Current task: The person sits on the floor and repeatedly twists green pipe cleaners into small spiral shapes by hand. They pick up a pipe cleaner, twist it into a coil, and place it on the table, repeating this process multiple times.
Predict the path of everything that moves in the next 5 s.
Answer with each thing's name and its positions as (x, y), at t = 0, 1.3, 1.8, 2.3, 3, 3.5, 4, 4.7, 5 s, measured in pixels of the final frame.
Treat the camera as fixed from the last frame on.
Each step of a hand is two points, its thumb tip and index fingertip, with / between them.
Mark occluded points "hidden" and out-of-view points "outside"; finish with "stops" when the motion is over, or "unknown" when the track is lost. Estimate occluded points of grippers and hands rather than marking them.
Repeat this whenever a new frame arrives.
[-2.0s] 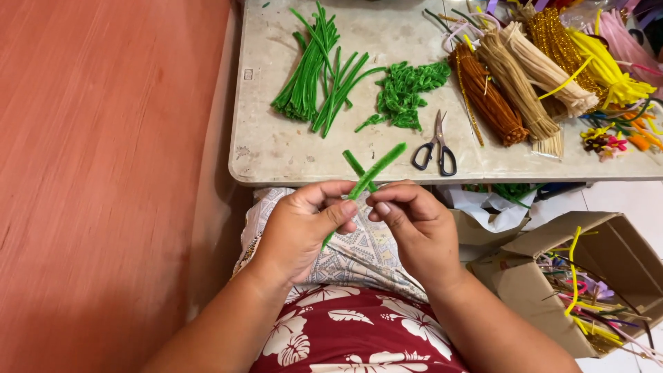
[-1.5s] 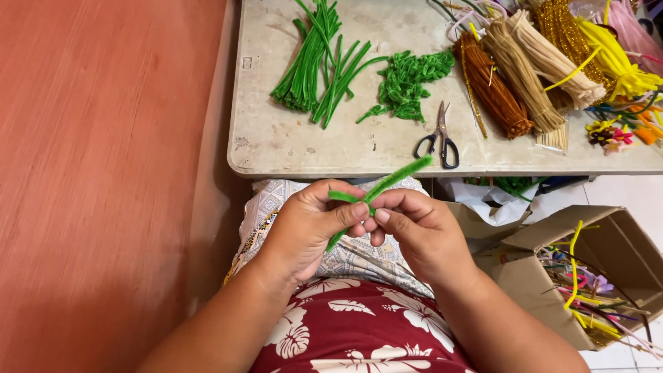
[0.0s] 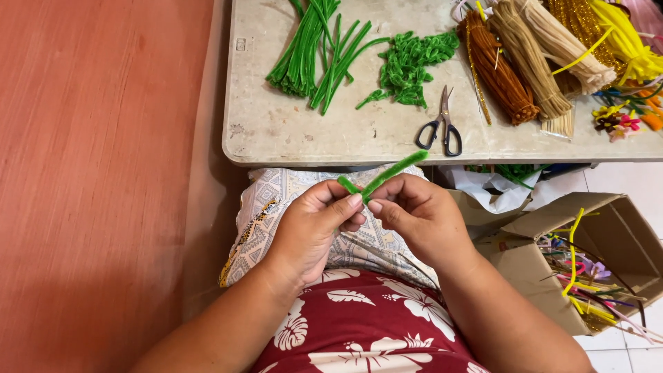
green pipe cleaner piece: (366, 194) (360, 198) (359, 197) (363, 204) (361, 198) (362, 196) (358, 202) (368, 206) (354, 206)
left hand: (358, 197)/(360, 192) (352, 202)/(355, 198) (351, 202)/(352, 204) (343, 208)/(345, 213) (343, 204)/(353, 193) (354, 197)/(359, 190) (359, 201)/(356, 201) (360, 211)/(359, 211) (354, 207)/(351, 211)
right hand: (372, 203)/(372, 197) (381, 201)/(376, 200) (370, 210)/(367, 195) (366, 211)/(356, 198) (374, 209)/(375, 198) (373, 201)/(367, 186) (375, 215)/(366, 190) (371, 222)/(368, 217) (365, 208)/(362, 209)

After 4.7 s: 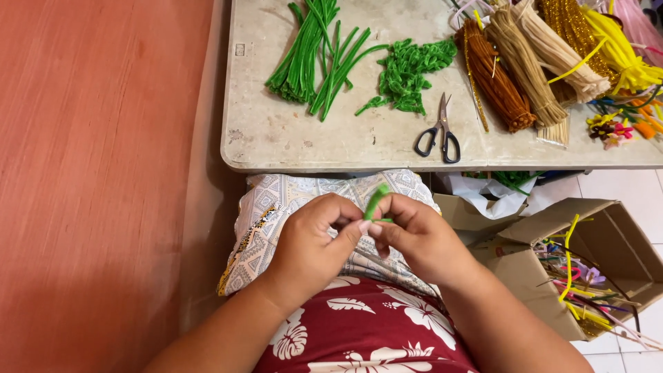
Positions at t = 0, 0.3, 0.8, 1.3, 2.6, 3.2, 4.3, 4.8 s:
green pipe cleaner piece: (370, 213) (355, 214) (369, 220) (360, 225) (362, 223) (366, 227) (358, 221) (361, 228)
left hand: (362, 219)/(361, 219) (355, 214)/(352, 218) (362, 225)/(371, 211) (359, 220)/(361, 229) (356, 217)/(359, 237) (359, 232)/(365, 223) (352, 216)/(351, 225) (364, 252)/(351, 254)
right hand: (372, 230)/(369, 224) (367, 216)/(363, 218) (377, 226)/(376, 225) (367, 228)/(367, 226) (369, 227)/(370, 227) (370, 230)/(371, 230) (367, 224)/(368, 217) (370, 234)/(345, 229)

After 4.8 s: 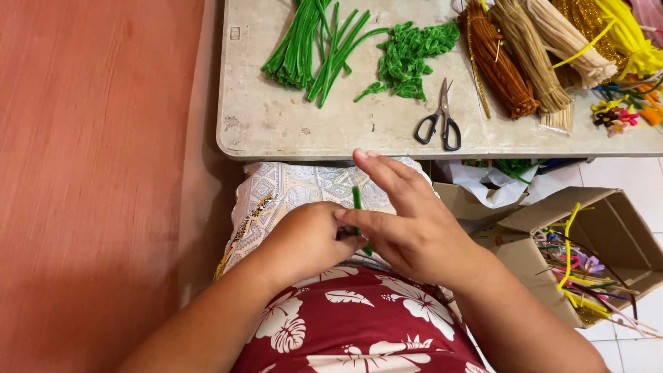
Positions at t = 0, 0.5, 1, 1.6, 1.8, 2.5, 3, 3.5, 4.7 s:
green pipe cleaner piece: (359, 216) (362, 223) (360, 227) (375, 195) (381, 193) (384, 197) (374, 198) (373, 194) (379, 205)
left hand: (363, 240)/(349, 242) (349, 222)/(349, 222) (348, 222)/(350, 226) (354, 196)/(361, 187) (363, 200)/(370, 187) (357, 196)/(370, 173) (359, 186)/(358, 177) (361, 186)/(361, 179) (376, 217)/(374, 215)
right hand: (369, 221)/(343, 215) (372, 215)/(378, 217) (364, 231)/(364, 222) (379, 202)/(379, 205) (382, 196)/(380, 196) (378, 197)/(384, 198) (368, 213)/(377, 184) (377, 194)/(378, 188) (381, 203)/(379, 204)

